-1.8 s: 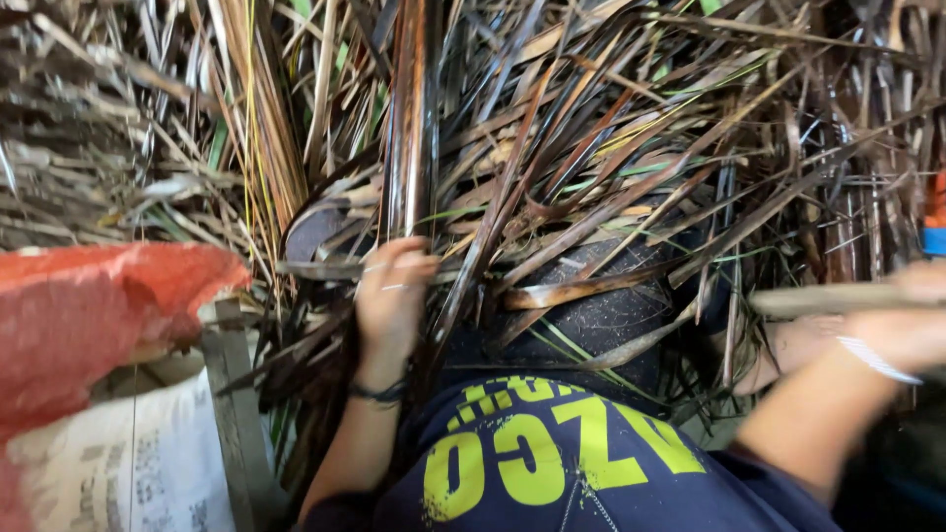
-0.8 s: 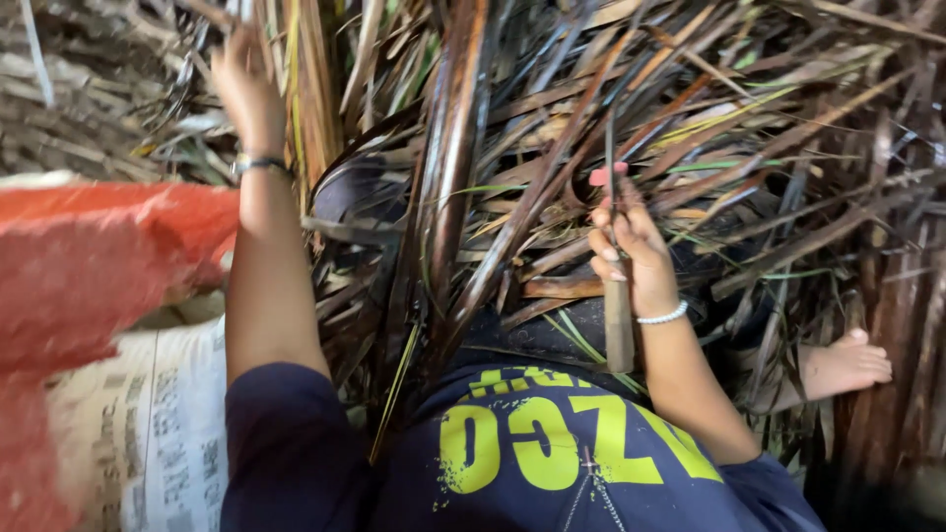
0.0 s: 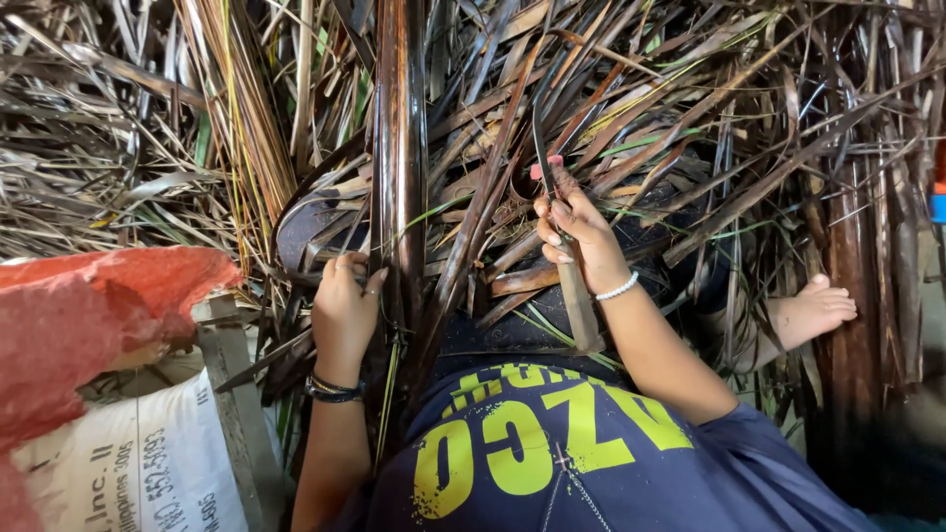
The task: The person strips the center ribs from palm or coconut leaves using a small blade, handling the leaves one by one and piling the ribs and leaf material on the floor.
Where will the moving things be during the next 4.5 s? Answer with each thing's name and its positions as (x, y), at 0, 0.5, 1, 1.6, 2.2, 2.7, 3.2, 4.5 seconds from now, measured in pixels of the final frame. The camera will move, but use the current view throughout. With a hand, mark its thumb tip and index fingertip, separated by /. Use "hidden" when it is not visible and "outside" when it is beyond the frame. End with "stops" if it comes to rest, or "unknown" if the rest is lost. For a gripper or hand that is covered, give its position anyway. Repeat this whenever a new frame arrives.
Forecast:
curved knife with wooden handle: (554, 207) (555, 206) (560, 212) (559, 216) (516, 241) (520, 243) (527, 244) (481, 295)
long brown palm leaf with center rib: (375, 148) (366, 139) (317, 136) (362, 146) (489, 171) (509, 158) (568, 165) (551, 201)
left hand: (385, 275)/(361, 263) (360, 275)/(359, 264) (339, 274)/(329, 247) (333, 277)/(331, 273) (461, 270)/(457, 229) (460, 275)/(464, 250) (471, 285)/(482, 277) (482, 306)/(489, 342)
right hand: (555, 204)/(546, 165) (554, 205)/(546, 166) (560, 208)/(544, 187) (556, 211)/(547, 201) (533, 265)/(501, 224) (527, 260)/(495, 218) (533, 247)/(508, 234) (524, 312)/(499, 316)

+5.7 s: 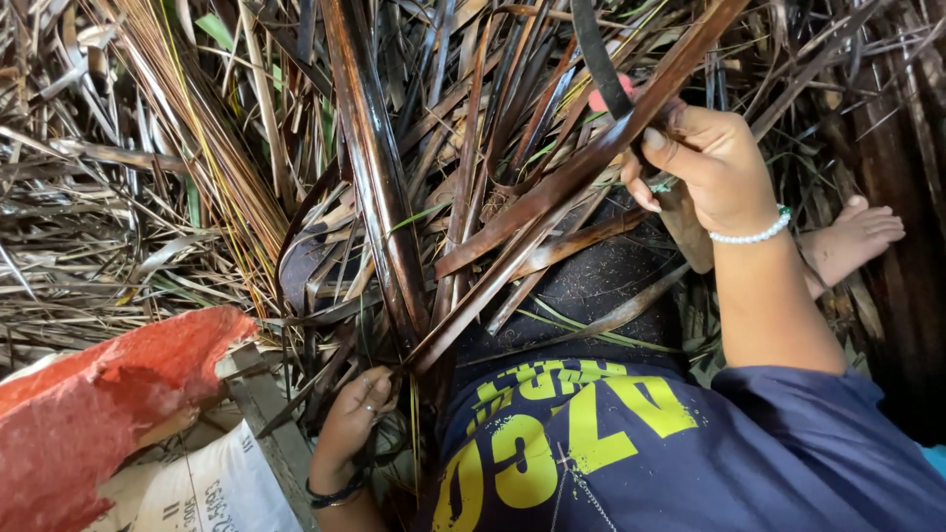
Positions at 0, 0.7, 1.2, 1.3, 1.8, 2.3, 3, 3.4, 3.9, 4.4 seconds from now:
curved knife with wooden handle: (627, 118) (535, 208) (595, 148) (623, 131) (795, 88) (878, 105) (677, 154) (563, 211) (504, 257) (497, 271)
long brown palm leaf with center rib: (591, 170) (587, 137) (605, 161) (615, 161) (628, 162) (616, 192) (541, 228) (517, 226) (521, 231) (508, 237)
left hand: (385, 379)/(385, 401) (546, 277)/(517, 231) (483, 312)/(483, 307) (470, 323)/(477, 315) (419, 346)/(430, 344) (393, 312)/(389, 282) (454, 312)/(449, 294) (448, 292)/(455, 281) (470, 297)/(472, 283) (472, 291)/(465, 276)
right hand: (643, 139)/(628, 148) (550, 220)/(550, 230) (614, 170)/(608, 185) (637, 148)/(621, 131) (800, 40)/(801, 55) outside/(885, 78) (708, 113)/(701, 149) (569, 241)/(563, 242) (520, 270)/(494, 256) (514, 285)/(480, 259)

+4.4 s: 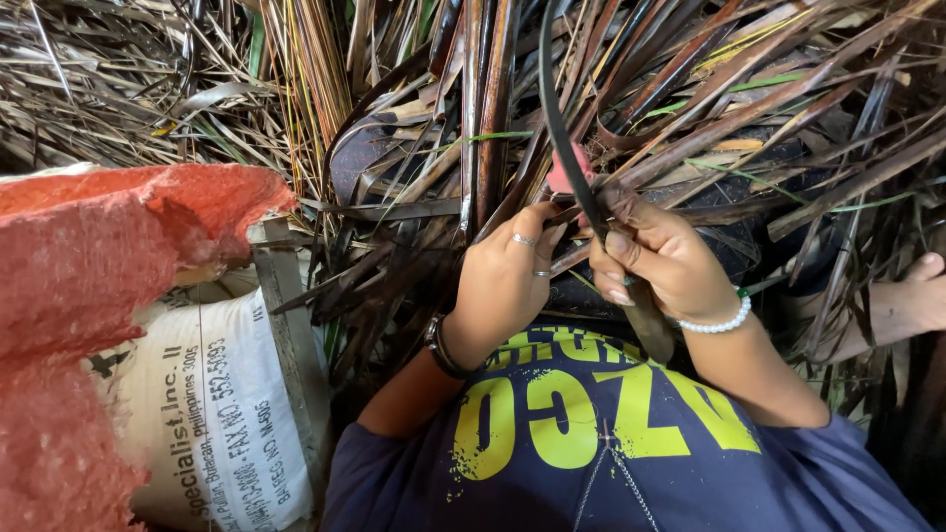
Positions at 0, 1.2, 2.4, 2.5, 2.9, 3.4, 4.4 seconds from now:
curved knife with wooden handle: (594, 214) (617, 199) (660, 181) (680, 163) (791, 132) (925, 117) (910, 178)
long brown palm leaf with center rib: (621, 180) (606, 204) (613, 196) (614, 187) (597, 198) (610, 198) hidden
left hand: (555, 229)/(553, 209) (522, 267)/(533, 255) (427, 306)/(434, 299) (405, 313)/(415, 306) (339, 325)/(352, 323) (298, 332)/(305, 326) (410, 281)/(407, 266)
right hand: (608, 236)/(581, 195) (623, 232)/(594, 196) (670, 203)/(655, 184) (685, 196)/(667, 183) (787, 152)/(769, 129) (924, 126)/(914, 94) (792, 210)/(772, 206)

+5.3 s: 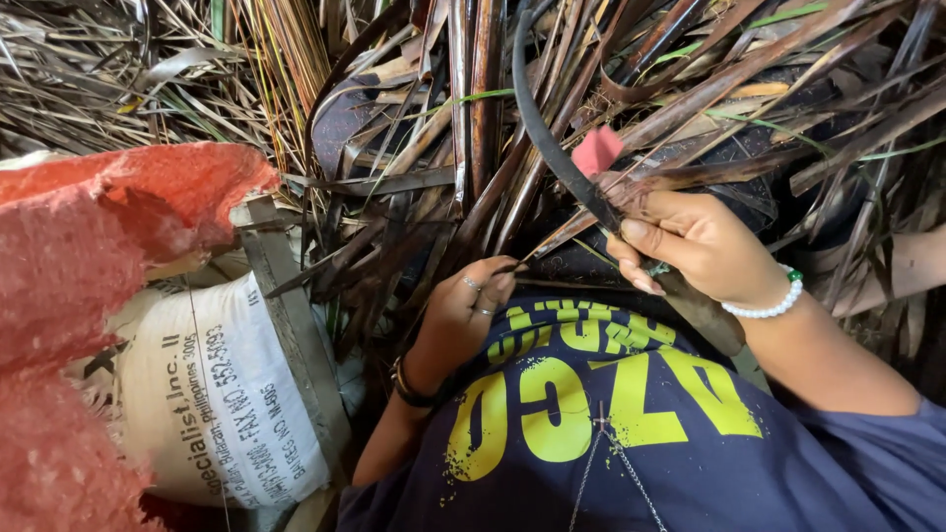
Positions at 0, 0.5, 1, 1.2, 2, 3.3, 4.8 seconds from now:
curved knife with wooden handle: (603, 214) (628, 187) (537, 267) (611, 202) (695, 153) (697, 191) (576, 248)
long brown palm leaf with center rib: (599, 207) (576, 205) (560, 227) (582, 196) (571, 201) (650, 191) (556, 251)
left hand: (507, 278)/(514, 262) (472, 291)/(481, 275) (490, 277)/(503, 257) (475, 294)/(490, 271) (381, 334)/(391, 329) (549, 260)/(552, 290) (492, 235)/(511, 247)
right hand: (621, 225)/(612, 250) (633, 218)/(602, 151) (564, 270)/(555, 293) (625, 214)/(603, 217) (705, 173)/(679, 117) (710, 212)/(677, 140) (649, 260)/(612, 195)

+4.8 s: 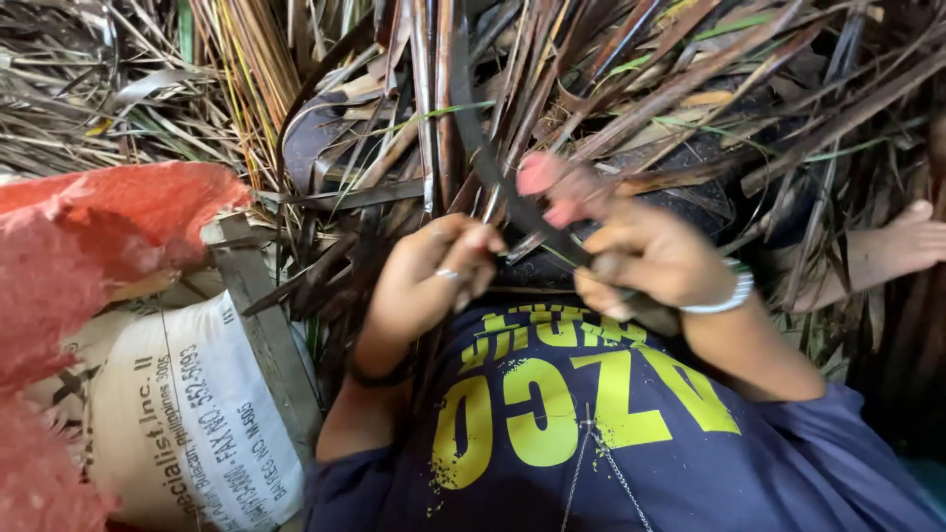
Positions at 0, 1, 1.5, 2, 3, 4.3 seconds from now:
curved knife with wooden handle: (559, 244) (726, 124) (504, 265) (649, 152) (851, 120) (621, 197)
long brown palm leaf with center rib: (540, 248) (552, 174) (502, 260) (547, 189) hidden (607, 185)
left hand: (475, 235)/(495, 246) (425, 272)/(446, 274) (469, 276)/(489, 283) (413, 292)/(427, 312) (208, 324)/(218, 321) (534, 256)/(546, 236)
right hand: (631, 253)/(593, 191) (728, 121)/(730, 58) (528, 278)/(501, 278) (657, 164)/(633, 135) (890, 72)/(876, 113) (631, 211)/(602, 195)

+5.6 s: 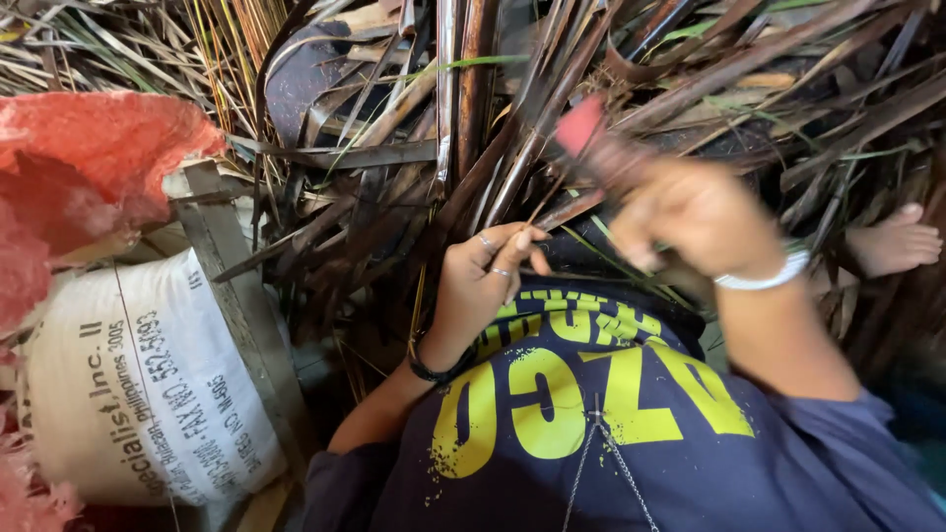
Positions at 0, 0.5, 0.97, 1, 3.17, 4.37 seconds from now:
curved knife with wooden handle: (606, 185) (648, 153) (641, 151) (638, 158) (741, 50) (752, 41)
long brown palm leaf with center rib: (584, 199) (602, 180) (607, 175) (601, 177) hidden hidden
left hand: (525, 235)/(542, 234) (529, 244)/(544, 236) (537, 249)/(551, 245) (535, 251)/(551, 247) outside (418, 139)/(416, 110)
right hand: (631, 200)/(607, 195) (659, 171)/(632, 148) (647, 170)/(633, 170) (642, 175)/(630, 193) (742, 49)/(762, 46) (760, 37)/(778, 27)

